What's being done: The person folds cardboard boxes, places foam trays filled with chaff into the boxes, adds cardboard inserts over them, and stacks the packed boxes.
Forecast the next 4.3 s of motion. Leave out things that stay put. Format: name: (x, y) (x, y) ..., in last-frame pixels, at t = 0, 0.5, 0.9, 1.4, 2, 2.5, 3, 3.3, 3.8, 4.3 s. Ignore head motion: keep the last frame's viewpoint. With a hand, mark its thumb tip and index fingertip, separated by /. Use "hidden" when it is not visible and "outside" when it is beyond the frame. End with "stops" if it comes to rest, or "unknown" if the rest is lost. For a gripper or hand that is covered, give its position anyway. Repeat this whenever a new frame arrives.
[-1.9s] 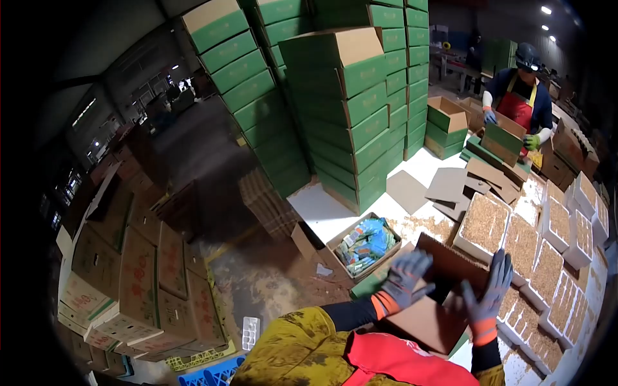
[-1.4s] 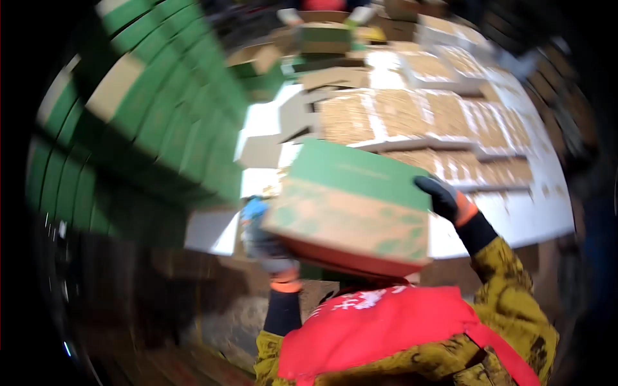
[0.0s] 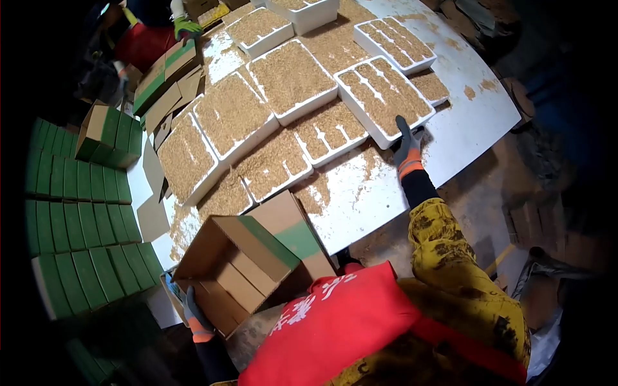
green and brown cardboard box: (237, 270) (238, 264) (256, 277) (261, 273) (261, 273) (261, 273) (261, 273) (261, 273) (261, 273) (246, 270)
white foam tray of chaff: (383, 98) (291, 190) (229, 276) (249, 271) (264, 273) (264, 273) (264, 273) (264, 273) (264, 273) hidden
cardboard insert sheet: (152, 169) (152, 169) (152, 169) (152, 169) (152, 169) (152, 169) (154, 171) (159, 166) (154, 178) (232, 285)
cardboard insert sheet: (153, 218) (153, 218) (153, 218) (153, 218) (152, 222) (172, 213) stops
small blue printed packet: hidden hidden hidden hidden (181, 304) (179, 301) (174, 310) (168, 308) (193, 309) hidden
left hand: (199, 299)/(192, 286) (191, 290)/(181, 277) (185, 305)/(186, 289) (192, 307)/(183, 306) (182, 317)/(176, 310) (178, 318)/(174, 313) (175, 319)/(177, 317) (172, 318)/(172, 314) (193, 321)/(186, 307) (203, 312)/(182, 305)
right hand: (402, 124)/(405, 119) (349, 233)/(338, 206) (214, 310)/(211, 260) (224, 291)/(226, 275) (165, 235)/(157, 220) (175, 221)/(176, 184) (160, 194)/(150, 188) (158, 182)/(154, 179) (129, 193)/(126, 166) (250, 299)/(231, 288)

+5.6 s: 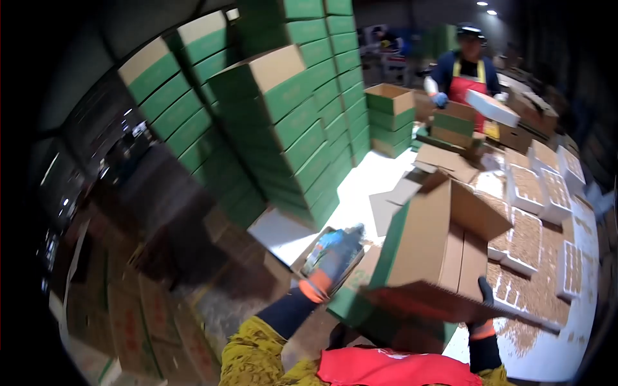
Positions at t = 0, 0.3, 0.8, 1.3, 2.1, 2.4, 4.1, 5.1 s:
green and brown cardboard box: (439, 251) (445, 97) (258, 48) (260, 53) stops
green and brown cardboard box: (372, 299) (372, 299) (372, 299) (372, 299) (426, 295) (447, 302) (433, 300) (392, 305)
white foam tray of chaff: (524, 241) (524, 241) (524, 241) (524, 241) (524, 241) (524, 241) (524, 241) (522, 279)
left hand: (347, 237)/(352, 229) (210, 113)/(211, 106) (214, 94)/(222, 90) (224, 106)/(223, 97) (399, 280)/(391, 254) (406, 287)/(409, 284) (391, 274)/(393, 259) (366, 283)/(373, 273)
right hand: (483, 280)/(474, 269) (482, 172)/(469, 152) (279, 35)/(294, 35) (299, 93)/(309, 90) (474, 318)/(478, 312) (499, 314)/(519, 299) (484, 299)/(472, 298) (516, 308)/(525, 300)

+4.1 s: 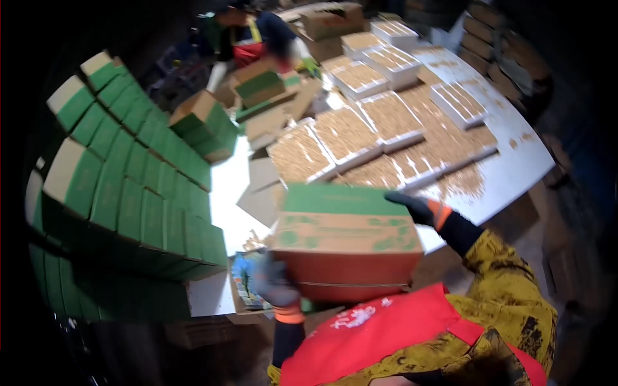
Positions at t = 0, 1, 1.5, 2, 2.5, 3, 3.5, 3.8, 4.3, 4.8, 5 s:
green and brown cardboard box: (346, 239) (329, 267) (328, 263) (310, 271) (344, 259) (344, 259) (344, 259) (344, 259) (339, 260) (336, 252) (345, 256)
white foam tray of chaff: (390, 118) (416, 147) (424, 162) (345, 248) (343, 257) (334, 258) (334, 258) (334, 258) hidden hidden hidden
cardboard insert sheet: (259, 205) (259, 205) (259, 205) (259, 205) (259, 205) (258, 204) (261, 203) (256, 179) (333, 257) stops
small blue printed packet: hidden hidden hidden hidden hidden (252, 281) (235, 286) (228, 275) (299, 285) hidden hidden
left hand: (281, 261)/(271, 249) (288, 275)/(285, 262) (284, 269)/(283, 258) (288, 267)/(283, 251) (252, 287)/(242, 279) (248, 292)/(244, 286) (235, 297)/(234, 291) (233, 290)/(231, 281) (288, 273)/(271, 261) (289, 282)/(281, 262) (315, 270)/(303, 265)
right hand: (386, 200)/(376, 207) (433, 172)/(435, 159) (453, 175)/(452, 169) (377, 232)/(373, 207) (368, 244)/(376, 236) (274, 224)/(256, 206) (261, 213)/(261, 209) (270, 163)/(269, 156) (361, 229)/(363, 205) (370, 235)/(353, 225) (366, 242)/(375, 216)

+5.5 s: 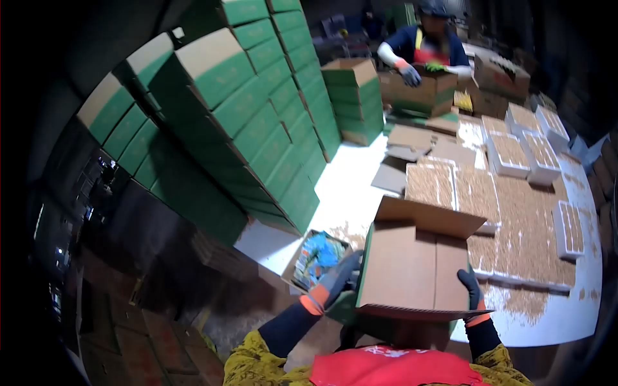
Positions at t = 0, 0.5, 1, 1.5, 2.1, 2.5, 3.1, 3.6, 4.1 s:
green and brown cardboard box: (420, 265) (282, 14) (170, 60) (190, 55) hidden hidden hidden hidden hidden
green and brown cardboard box: (386, 326) (386, 326) (386, 326) (386, 326) (409, 297) (457, 290) (433, 315) (403, 307) (417, 298)
left hand: (357, 261)/(359, 249) (140, 98)/(148, 93) (166, 96)/(171, 87) (202, 153)/(192, 140) (380, 302)/(376, 275) (384, 273)/(389, 262) (377, 273)/(372, 269) (383, 301)/(391, 304) (369, 264)/(361, 241)
right hand: (462, 272)/(455, 256) (334, 22)/(337, 13) (194, 30)/(215, 36) (320, 168)/(326, 151) (452, 308)/(465, 302) (497, 293)/(508, 278) (448, 359)/(454, 350) (411, 334)/(410, 318) (470, 287)/(473, 269)

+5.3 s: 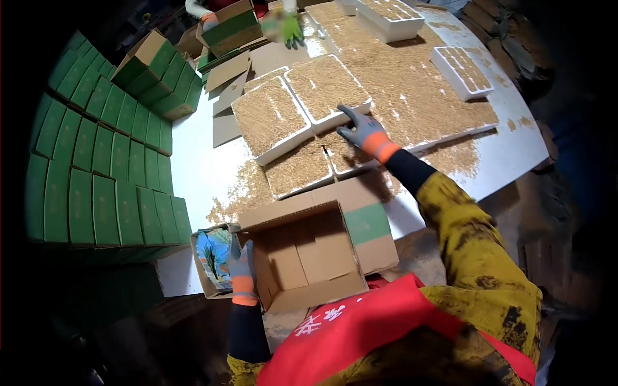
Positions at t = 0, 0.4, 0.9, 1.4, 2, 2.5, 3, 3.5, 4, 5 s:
green and brown cardboard box: (301, 256) (303, 238) (298, 236) (273, 268) (299, 245) (299, 245) (299, 245) (282, 238) (276, 234) (295, 249)
white foam tray of chaff: (327, 89) (358, 114) (391, 137) (317, 238) (304, 241) (298, 240) (298, 240) (298, 240) (298, 240) hidden
cardboard insert sheet: (226, 129) (226, 129) (226, 129) (226, 129) (226, 129) (226, 129) (226, 129) (221, 125) (230, 122) (279, 246)
small blue printed packet: hidden hidden hidden hidden hidden (211, 267) (186, 257) hidden hidden hidden
left hand: (245, 244)/(238, 236) (243, 248)/(241, 245) (239, 243)/(234, 242) (237, 240)/(241, 227) (225, 269)/(211, 261) (213, 278)/(213, 270) (194, 263)/(188, 249) (265, 251)/(268, 241) (268, 241)/(252, 224) (235, 253)/(228, 240)
right hand: (341, 133)/(342, 113) (388, 142)/(390, 126) (425, 160)/(428, 149) (353, 251)/(353, 197) (340, 232)/(343, 226) (304, 170)/(301, 167) (222, 179)/(219, 170) (234, 147)/(230, 138) (232, 143)/(236, 127) (327, 230)/(326, 197)

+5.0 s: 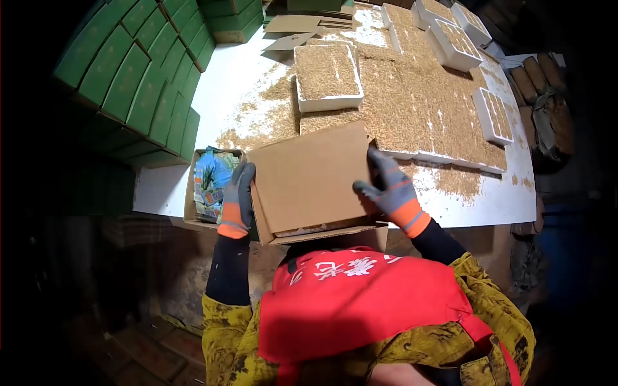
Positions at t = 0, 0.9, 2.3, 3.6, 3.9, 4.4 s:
cardboard insert sheet: (311, 179) (320, 189) hidden hidden hidden hidden
left hand: (254, 173)/(248, 160) (293, 200)/(270, 183) unknown
right hand: (366, 179)/(376, 150) (351, 192)/(363, 170) unknown

